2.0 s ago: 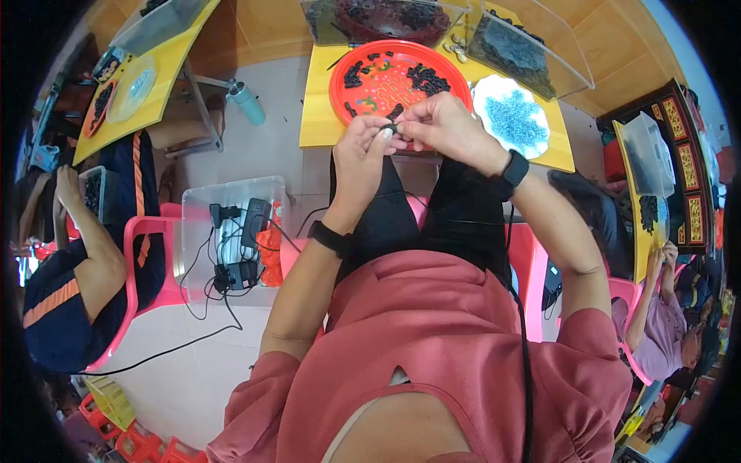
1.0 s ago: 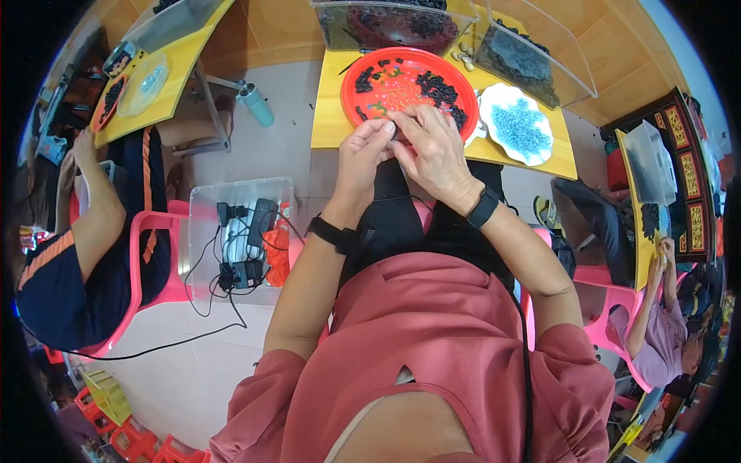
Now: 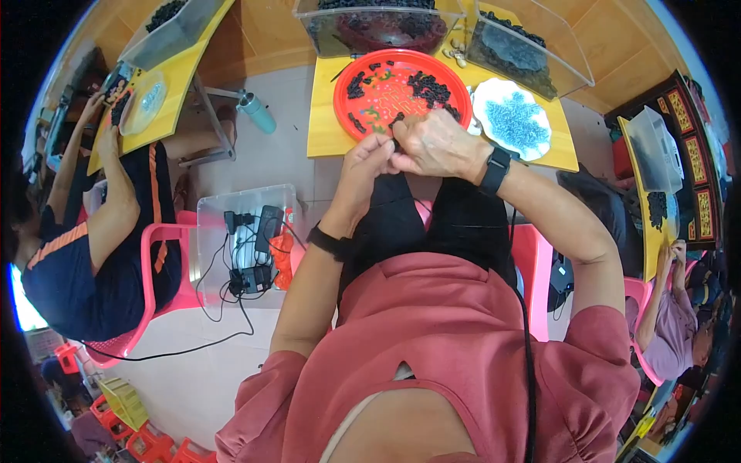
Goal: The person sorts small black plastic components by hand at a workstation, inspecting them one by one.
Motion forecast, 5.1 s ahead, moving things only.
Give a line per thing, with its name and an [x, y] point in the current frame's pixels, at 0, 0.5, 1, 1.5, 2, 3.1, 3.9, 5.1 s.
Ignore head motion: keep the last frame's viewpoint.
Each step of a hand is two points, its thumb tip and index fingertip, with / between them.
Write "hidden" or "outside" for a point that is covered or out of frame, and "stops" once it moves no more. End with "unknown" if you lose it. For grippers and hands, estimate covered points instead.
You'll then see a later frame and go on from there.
small black plastic component: [397, 145] [454, 108] hidden hidden hidden hidden hidden hidden
left hand: [389, 144]/[397, 149] [396, 154]/[403, 157] [368, 146]/[371, 145] [344, 120]/[346, 119] [390, 96]/[375, 85] [359, 35]/[361, 32] [403, 2]/outside outside
right hand: [395, 157]/[412, 140] [449, 118]/[468, 110] [531, 80]/[522, 76] [531, 156]/[522, 152] [550, 161]/[543, 156] [544, 131]/[532, 133] [537, 145]/[525, 147] [531, 151]/[516, 148]

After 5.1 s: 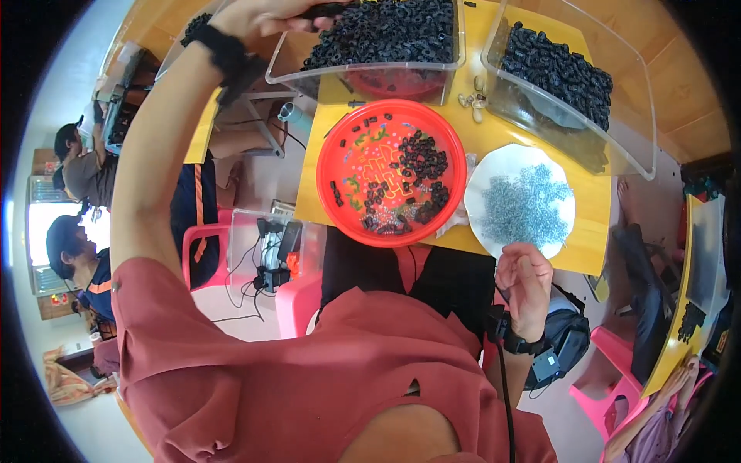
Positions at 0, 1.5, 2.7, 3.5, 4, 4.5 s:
handful of black plastic rings: hidden hidden [401, 5] [344, 114] hidden hidden
left hand: outside/[351, 4] [375, 9]/[364, 9] [415, 22]/[409, 18] [365, 135]/[360, 132] [366, 130]/[373, 130] [379, 7]/[373, 10]
right hand: [521, 259]/[506, 250] [511, 258]/[496, 252] [494, 263]/[482, 256] [490, 258]/[478, 251] [486, 260]/[476, 253] [487, 269]/[475, 260]

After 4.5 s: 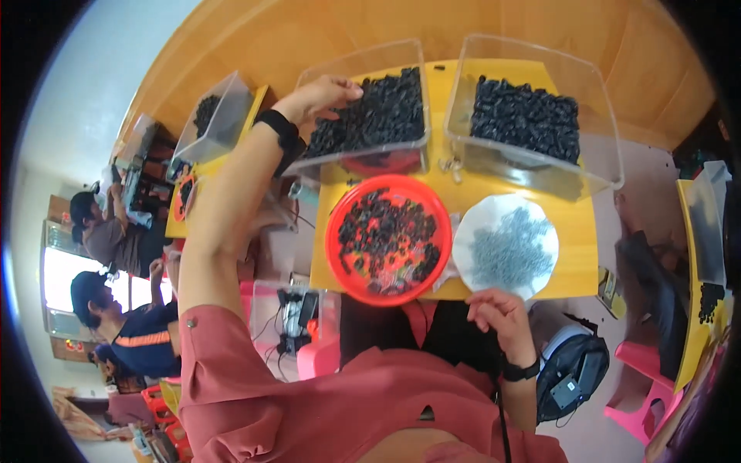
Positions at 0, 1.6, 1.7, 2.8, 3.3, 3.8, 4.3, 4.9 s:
handful of black plastic rings: hidden hidden hidden hidden hidden [401, 132] [363, 84] [363, 203]
left hand: [363, 98]/[359, 100] [407, 116]/[409, 107] [407, 113]/[407, 105] [361, 125]/[367, 129] [413, 108]/[407, 102] [397, 155]/[410, 125] [375, 95]/[373, 91] [382, 217]/[379, 208]
right hand: [480, 309]/[469, 303] [474, 325]/[466, 313] [475, 324]/[467, 313] [478, 305]/[466, 301] [477, 317]/[466, 308] [481, 318]/[468, 308] [480, 312]/[467, 304] [479, 296]/[466, 294]

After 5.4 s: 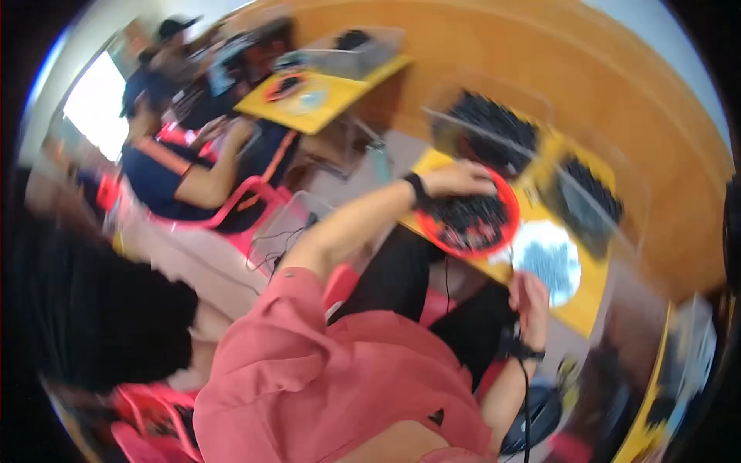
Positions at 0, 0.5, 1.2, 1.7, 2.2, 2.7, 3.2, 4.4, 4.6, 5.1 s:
left hand: [493, 194]/[491, 185] [377, 119]/[363, 106] [488, 55]/[484, 52] outside [104, 179]/[111, 163] [207, 227]/[205, 223] [414, 193]/[422, 194] [570, 331]/[621, 302] [584, 362]/[633, 332] [584, 318]/[602, 316]
right hand: [529, 277]/[516, 278] [535, 272]/[523, 270] [528, 279]/[514, 276] [529, 277]/[516, 273] [525, 277]/[513, 274] [516, 276]/[505, 274] [540, 291]/[532, 286] [711, 186]/[706, 178] [693, 188]/[683, 185] [663, 219]/[652, 223]

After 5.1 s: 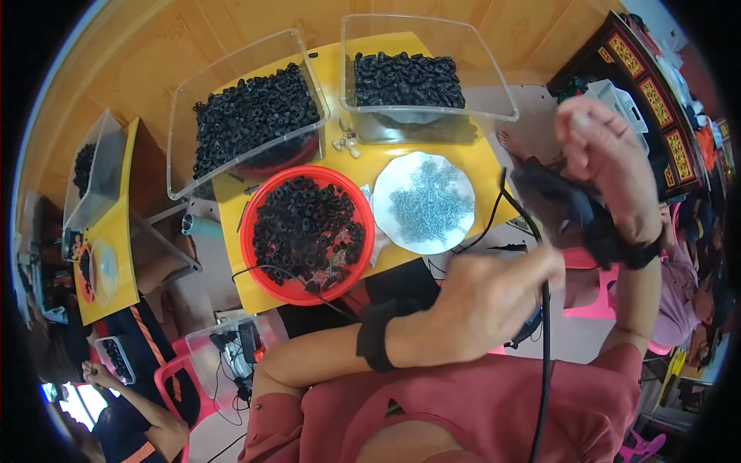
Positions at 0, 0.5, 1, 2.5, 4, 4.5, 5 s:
handful of black plastic components: hidden hidden [424, 73] [430, 193] [436, 165] [443, 195] [454, 127]
small black plastic component: hidden hidden hidden [392, 183] hidden [407, 172] [397, 183]
left hand: [529, 292]/[551, 282] [432, 277]/[441, 224] [393, 208]/[402, 204] [384, 189]/[380, 170] [425, 172]/[420, 165] [394, 182]/[391, 172] [383, 187]/[381, 182]
right hand: [572, 108]/[553, 114] [409, 92]/[411, 69] [411, 68]/[416, 75] [403, 173]/[397, 201] [417, 128]/[391, 153] [404, 136]/[384, 159] [402, 180]/[407, 205]

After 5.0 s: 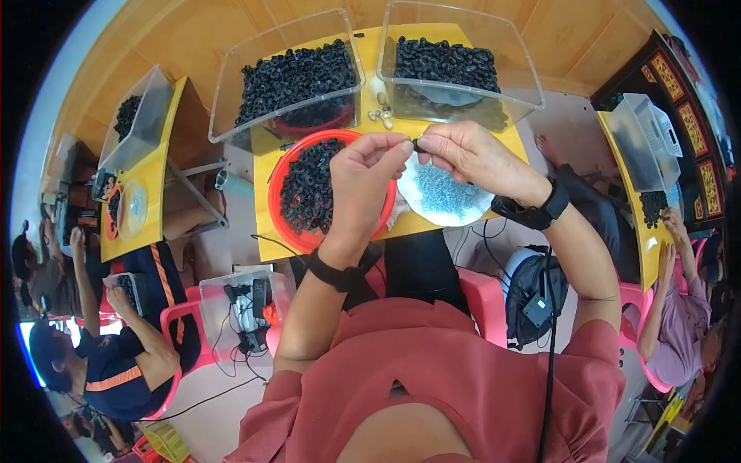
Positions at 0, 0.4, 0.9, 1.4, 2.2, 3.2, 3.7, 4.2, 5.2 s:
handful of black plastic components: [477, 103] [486, 63] hidden hidden [464, 141] hidden hidden hidden hidden
small black plastic component: hidden hidden hidden hidden hidden [407, 196] [465, 40] hidden hidden
left hand: [406, 147]/[405, 143] [389, 139]/[380, 125] [417, 141]/[415, 127] [407, 144]/[409, 131] [434, 157]/[423, 121] [391, 198]/[393, 194] outside unknown
right hand: [422, 140]/[426, 167] [473, 39]/[459, 45] [429, 107]/[405, 110] [427, 139]/[443, 165] [460, 57]/[426, 74] [410, 217]/[426, 207] [459, 76]/[463, 94] [381, 171]/[388, 168] [327, 224]/[331, 212]

